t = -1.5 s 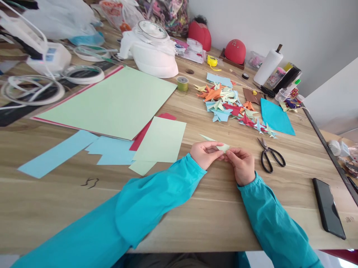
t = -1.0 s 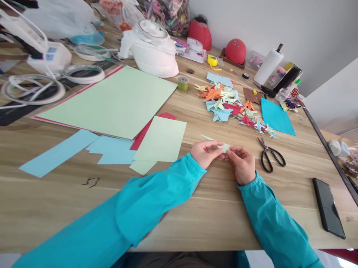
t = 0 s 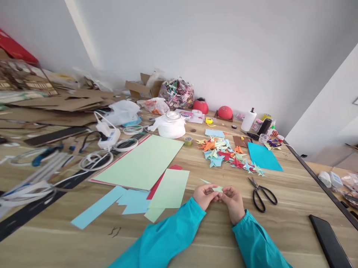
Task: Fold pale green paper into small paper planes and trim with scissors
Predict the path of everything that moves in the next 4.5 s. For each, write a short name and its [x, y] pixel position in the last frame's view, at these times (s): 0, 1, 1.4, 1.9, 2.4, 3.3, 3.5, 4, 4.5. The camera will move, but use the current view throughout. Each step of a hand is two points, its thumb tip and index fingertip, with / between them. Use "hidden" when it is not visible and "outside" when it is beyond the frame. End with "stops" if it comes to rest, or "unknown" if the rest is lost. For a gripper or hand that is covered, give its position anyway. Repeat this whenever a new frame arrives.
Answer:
pale green paper plane: [216, 188] [217, 189] [215, 191] [215, 189] [217, 189] [217, 187] [219, 190] [220, 190] [220, 195]
left hand: [221, 192]/[219, 188] [224, 195]/[221, 189] [221, 193]/[219, 189] [219, 193]/[218, 189] [220, 193]/[219, 191] [212, 183]/[211, 183] [217, 188]/[217, 188] [219, 189]/[219, 191] [211, 182]/[215, 183]
right hand: [219, 194]/[222, 192] [221, 196]/[223, 193] [219, 196]/[221, 193] [218, 196]/[220, 195] [224, 192]/[225, 183] [225, 193]/[222, 191] [225, 192]/[221, 191] [222, 195]/[218, 191] [229, 190]/[228, 191]

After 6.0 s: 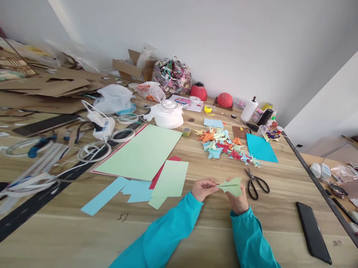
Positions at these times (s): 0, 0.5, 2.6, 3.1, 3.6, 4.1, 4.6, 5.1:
pale green paper plane: [232, 186] [238, 181] [244, 222] [247, 182] hidden hidden hidden hidden
left hand: [219, 189]/[217, 187] [217, 181]/[215, 182] [209, 174]/[212, 176] [210, 174]/[212, 176] [210, 174]/[213, 177] [216, 192]/[216, 192] [194, 176]/[192, 171] [214, 161]/[219, 150]
right hand: [225, 190]/[227, 183] [242, 185]/[237, 182] [239, 217]/[241, 221] [242, 179]/[243, 175] [227, 169]/[228, 170] [226, 178]/[225, 180] stops

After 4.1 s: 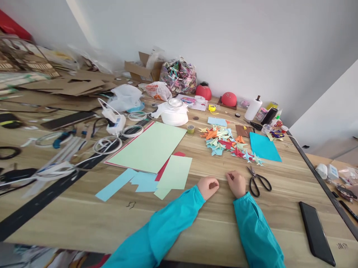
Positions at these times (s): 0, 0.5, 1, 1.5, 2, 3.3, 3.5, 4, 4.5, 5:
small pale green paper sheet: [176, 172] [176, 172] [176, 172] [176, 172] [184, 170] [221, 180] [222, 173] [218, 167] [218, 164] [217, 161]
left hand: [218, 187]/[218, 187] [197, 170]/[195, 167] [217, 157]/[222, 147] [199, 147]/[207, 142] [188, 176]/[191, 168] [215, 186]/[218, 189] [212, 169]/[214, 173] [211, 168]/[213, 167] [212, 165]/[213, 156] [214, 165]/[215, 159]
right hand: [228, 174]/[227, 176] [228, 175]/[227, 177] [227, 175]/[226, 177] [228, 175]/[226, 176] [228, 175]/[227, 176] [231, 180]/[225, 173] [233, 184]/[227, 170] [221, 182]/[223, 170] [229, 177]/[223, 175] [226, 178]/[219, 175]

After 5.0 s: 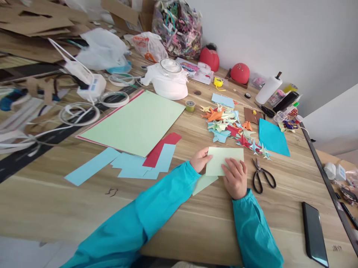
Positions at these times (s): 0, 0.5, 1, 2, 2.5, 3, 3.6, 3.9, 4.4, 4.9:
small pale green paper sheet: [224, 161] [230, 161] [231, 162] [226, 166] [228, 165] [226, 169] [226, 166] [227, 168] stops
narrow pale green paper strip: [205, 183] [204, 185] [173, 152] [162, 159] stops
left hand: [216, 156]/[218, 147] [213, 183]/[217, 156] [179, 156]/[182, 143] [213, 170]/[217, 169] [215, 167]/[218, 161] [211, 170]/[217, 170] [212, 167]/[217, 162] [220, 182]/[226, 174] [223, 185]/[225, 173] [223, 185]/[226, 173]
right hand: [227, 172]/[221, 168] [230, 170]/[228, 167] [230, 171]/[227, 168] [228, 177]/[227, 174] [228, 176]/[227, 179] [230, 182]/[225, 178] [230, 175]/[230, 178] [231, 174]/[232, 173] [231, 176]/[230, 167] [230, 176]/[230, 165]

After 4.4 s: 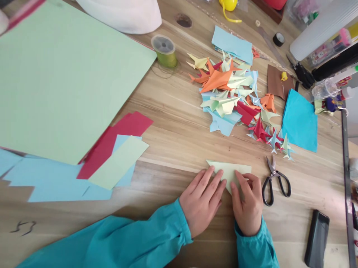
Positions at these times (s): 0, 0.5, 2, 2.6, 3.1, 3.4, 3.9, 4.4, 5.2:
left hand: [222, 199]/[227, 181] [223, 199]/[228, 181] [222, 200]/[222, 176] [223, 201]/[222, 175] [222, 200]/[222, 175] [223, 200]/[222, 175] [222, 200]/[223, 175] [221, 197]/[220, 170] [222, 197]/[222, 173]

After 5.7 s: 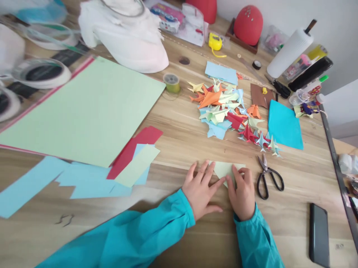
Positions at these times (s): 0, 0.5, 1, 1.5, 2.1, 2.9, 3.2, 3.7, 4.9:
left hand: [223, 209]/[224, 176] [222, 209]/[224, 177] [219, 196]/[220, 171] [224, 207]/[226, 178] [226, 209]/[228, 178] [224, 219]/[231, 189] [222, 190]/[224, 170] [221, 171]/[223, 161] [231, 165]/[227, 151]
right hand: [229, 177]/[232, 165] [235, 171]/[232, 168] [235, 168]/[233, 169] [235, 167]/[234, 168] [235, 168]/[233, 168] [235, 167]/[233, 167] [235, 168]/[233, 164] [215, 182]/[218, 172] [215, 181]/[219, 170]

